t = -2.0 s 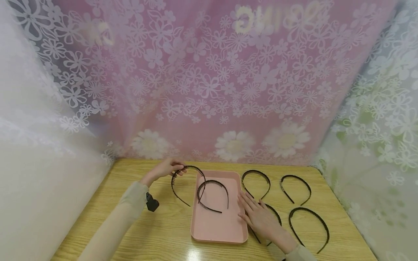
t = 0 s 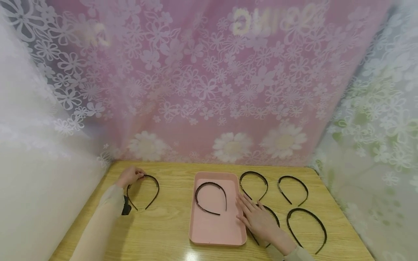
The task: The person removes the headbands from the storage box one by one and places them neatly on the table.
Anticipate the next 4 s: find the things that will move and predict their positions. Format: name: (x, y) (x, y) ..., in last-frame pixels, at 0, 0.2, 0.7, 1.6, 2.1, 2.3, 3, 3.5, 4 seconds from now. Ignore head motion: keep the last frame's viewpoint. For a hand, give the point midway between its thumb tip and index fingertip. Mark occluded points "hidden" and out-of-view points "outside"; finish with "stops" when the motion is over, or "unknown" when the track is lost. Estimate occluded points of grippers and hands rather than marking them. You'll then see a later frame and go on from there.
left hand: (150, 174) (149, 175) (145, 178) (161, 164) (172, 162) (176, 163) (201, 171) (213, 176) (215, 184)

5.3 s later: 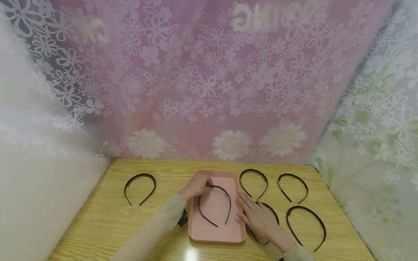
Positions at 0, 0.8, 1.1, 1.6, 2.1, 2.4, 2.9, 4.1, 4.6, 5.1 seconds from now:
black toothed headband: (214, 204) (220, 201) (220, 199) (218, 196) (211, 194) (204, 193) (192, 190) (172, 189) stops
left hand: (216, 187) (221, 183) (220, 181) (217, 178) (211, 177) (204, 176) (192, 172) (178, 171) (179, 174) (180, 175)

